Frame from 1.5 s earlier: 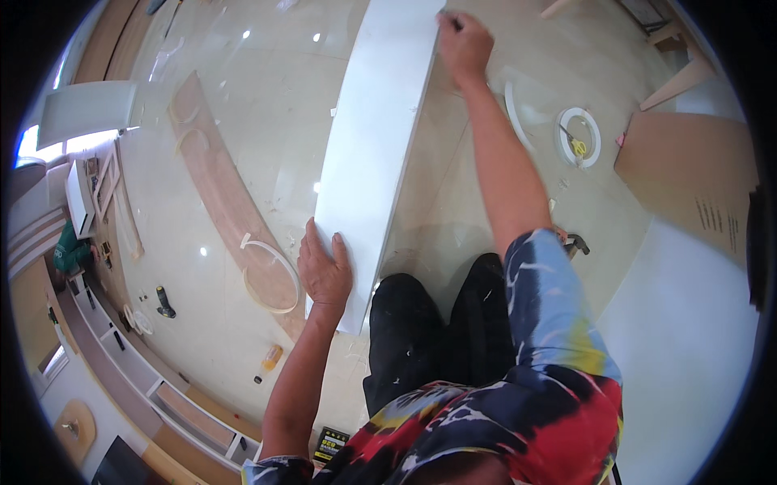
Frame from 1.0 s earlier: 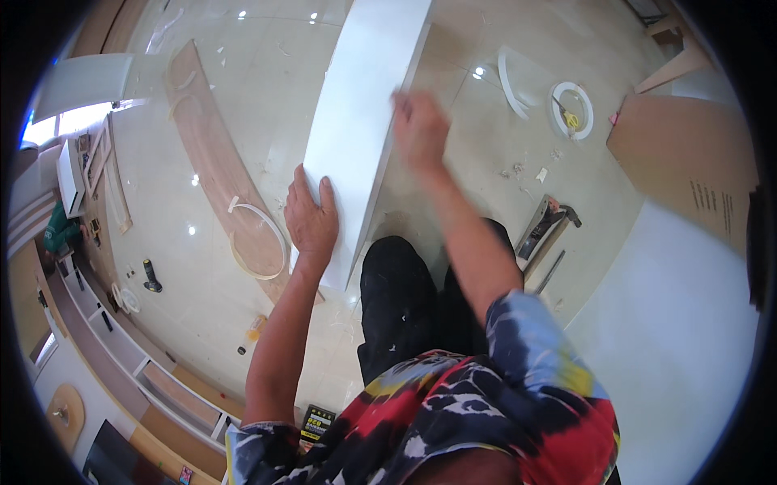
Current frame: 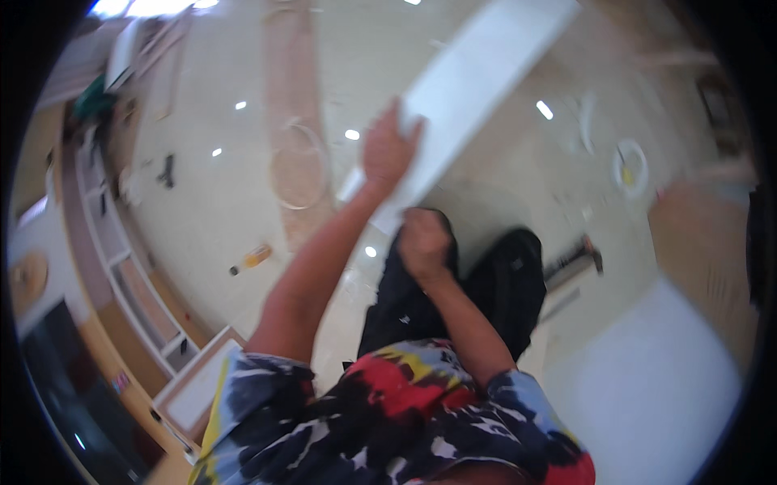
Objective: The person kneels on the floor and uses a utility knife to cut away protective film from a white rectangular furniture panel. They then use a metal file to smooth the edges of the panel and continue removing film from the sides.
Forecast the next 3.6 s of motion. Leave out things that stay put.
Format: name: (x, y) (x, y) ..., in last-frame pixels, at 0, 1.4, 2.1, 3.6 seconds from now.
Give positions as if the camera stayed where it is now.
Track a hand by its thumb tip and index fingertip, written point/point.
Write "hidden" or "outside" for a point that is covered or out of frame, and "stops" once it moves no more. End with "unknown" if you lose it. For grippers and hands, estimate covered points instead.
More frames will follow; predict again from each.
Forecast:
white rectangular drawer box: (459, 97) (473, 101) (448, 84) (443, 122)
black and yellow utility knife: hidden (536, 244) (539, 208) (518, 144)
left hand: (422, 120)/(393, 98) (533, 21)/(554, 1) (376, 252)/(367, 221) (299, 219)/(298, 223)
right hand: (411, 220)/(411, 211) (528, 218)/(524, 224) (542, 170)/(536, 171) (496, 106)/(493, 117)

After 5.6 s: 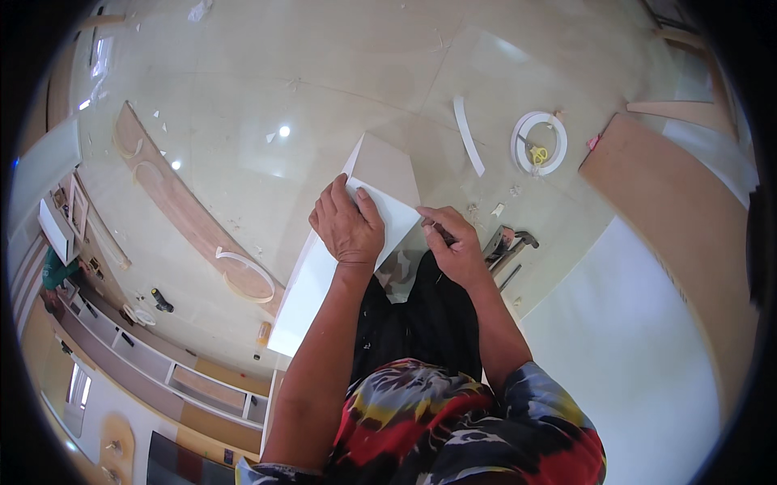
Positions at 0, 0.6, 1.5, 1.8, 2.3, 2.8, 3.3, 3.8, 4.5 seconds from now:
white rectangular drawer box: (346, 242) (359, 223) (345, 231) (355, 232) (364, 236) stops
black and yellow utility knife: (444, 234) (473, 186) (471, 194) stops
metal file with red and black handle: (507, 280) (507, 280) (510, 287) (468, 247) (439, 242) (438, 239) (438, 234) (440, 218) (434, 213)
left hand: (359, 190)/(341, 174) (343, 179)/(319, 165) (308, 156)/(297, 153) (326, 162)/(311, 157) (333, 176)/(317, 172) (335, 180)/(319, 171) (338, 180)/(322, 172) (341, 180)/(325, 170) (344, 177)/(327, 167)
right hand: (433, 225)/(426, 214) (467, 190)/(483, 181) (507, 282)/(513, 276) (465, 259)/(459, 247) (435, 248)/(434, 252) (433, 240)/(434, 246) (438, 238)/(439, 242) (433, 223)/(438, 229) (434, 218)/(438, 224)

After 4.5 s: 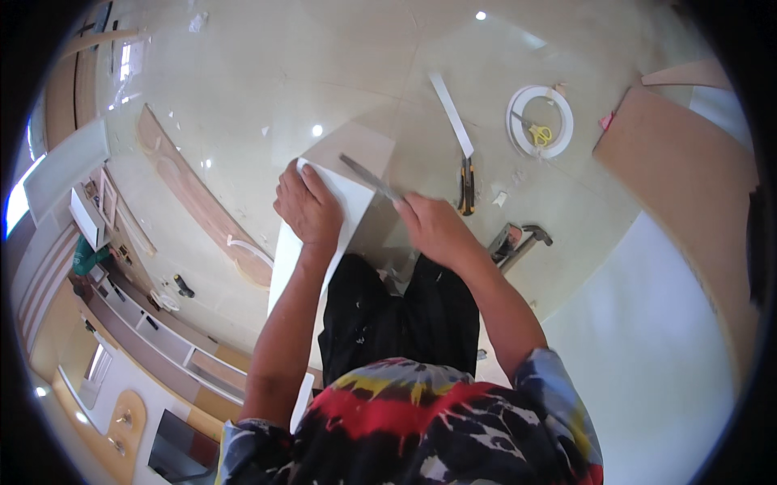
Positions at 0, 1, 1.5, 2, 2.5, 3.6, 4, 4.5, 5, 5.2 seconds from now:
white rectangular drawer box: (336, 221) (307, 240) (300, 270) (303, 264) (310, 253) (278, 306) (256, 391) (268, 368) (314, 433) (295, 391)
metal file with red and black handle: (396, 198) (411, 188) (404, 233) (321, 338) (324, 329) (287, 367) (287, 404) (387, 343) (441, 338) (499, 305)
left hand: (307, 166)/(297, 158) (316, 165)/(303, 154) (323, 228)/(302, 218) (337, 324)/(321, 322) (310, 301)/(302, 300) (266, 347)/(255, 347) (228, 422)/(213, 438) (296, 457)/(307, 478) (270, 447)/(252, 463) (257, 447)/(241, 451)
right hand: (401, 204)/(411, 212) (400, 185)/(407, 179) (407, 175)/(413, 172) (309, 284)/(316, 278) (317, 277)/(323, 276) (264, 310)/(274, 303) (253, 346)/(258, 334) (373, 261)/(366, 264) (429, 275)/(418, 275) (496, 275)/(499, 264)

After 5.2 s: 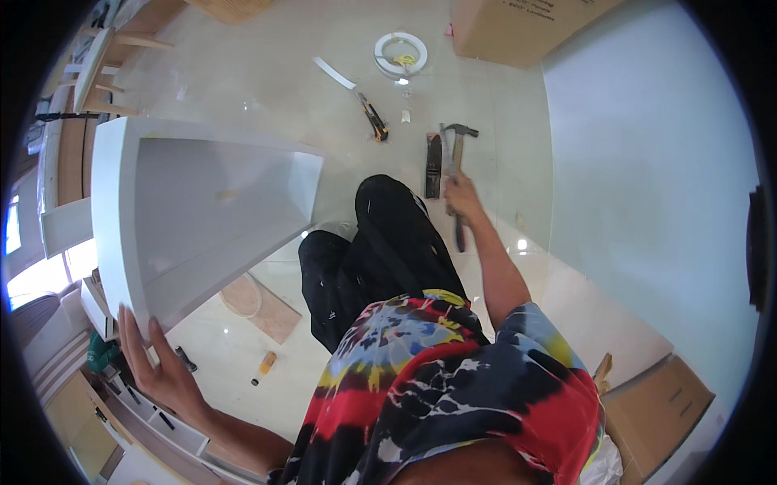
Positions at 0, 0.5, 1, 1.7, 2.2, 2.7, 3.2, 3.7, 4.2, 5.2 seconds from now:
white rectangular drawer box: (200, 218) (199, 221) (191, 216) (204, 217) (281, 207) (337, 169) (284, 217) (288, 224) (291, 220) (279, 226)
black and yellow utility knife: (373, 118) (373, 118) (369, 114) (436, 155) (447, 155) (386, 202) (271, 249) (266, 232) (265, 232) (258, 230)
metal file with red and black handle: (453, 190) (481, 197) (486, 188) (486, 188) (486, 188) hidden hidden hidden hidden hidden
left hand: (147, 326)/(124, 307) (145, 348)/(132, 344) (147, 364)/(118, 362) (90, 258)/(81, 245) (197, 287)/(192, 286) (307, 246)/(301, 243) (277, 226)/(268, 228) (307, 249)/(298, 247) (316, 252)/(314, 252) (305, 248)/(301, 249)
right hand: (444, 182)/(444, 175) (462, 189)/(467, 178) (371, 136)/(378, 117) (426, 170)/(428, 171) (444, 157)/(446, 168) (390, 195)/(396, 192) (267, 239)/(278, 233) (260, 228)/(270, 222) (258, 228)/(268, 222) (260, 230)/(262, 221)

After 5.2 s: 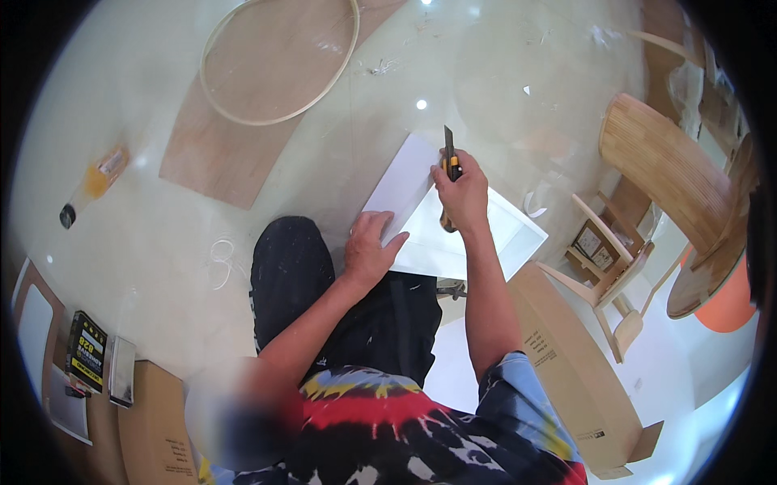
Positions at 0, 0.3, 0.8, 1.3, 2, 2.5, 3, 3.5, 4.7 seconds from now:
white rectangular drawer box: (447, 212) (451, 210) (463, 200) (436, 207) (433, 207) (428, 208) (430, 208) (430, 205) (422, 207)
black and yellow utility knife: (450, 179) (458, 199) (450, 183) (480, 195) (490, 173) (482, 188) (461, 205) (478, 210) (461, 214)
left hand: (403, 234)/(391, 215) (420, 202)/(397, 168) (399, 206)/(386, 170) (400, 231)/(381, 191) (403, 227)/(383, 189) (402, 226)/(383, 189) (409, 230)/(388, 195) (433, 223)/(404, 184) (438, 176)/(436, 168)
right hand: (439, 165)/(444, 159) (453, 164)/(445, 171) (450, 152)/(436, 161) (456, 165)/(456, 179) (455, 159)/(463, 173) (450, 165)/(458, 179) (429, 183)/(437, 197) (466, 168)/(461, 183) (449, 176)/(451, 194)

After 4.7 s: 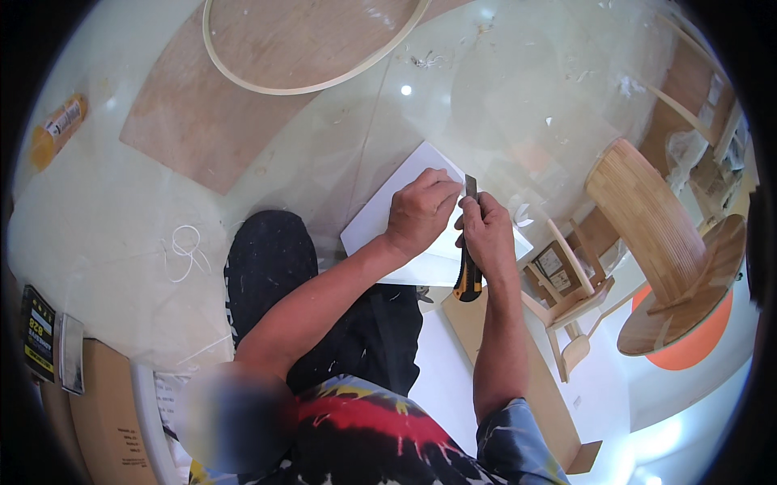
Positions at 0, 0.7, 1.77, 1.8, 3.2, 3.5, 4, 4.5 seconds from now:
black and yellow utility knife: (470, 240) (475, 239) (462, 248) (463, 249) (462, 245) (460, 245) (470, 243) (454, 251)
left hand: (455, 195)/(455, 185) (460, 192)/(459, 184) (436, 184)/(437, 178) (434, 182)/(435, 177) (442, 189)/(453, 179) (441, 183)/(448, 173) (442, 190)/(450, 181) (439, 195)/(445, 189)

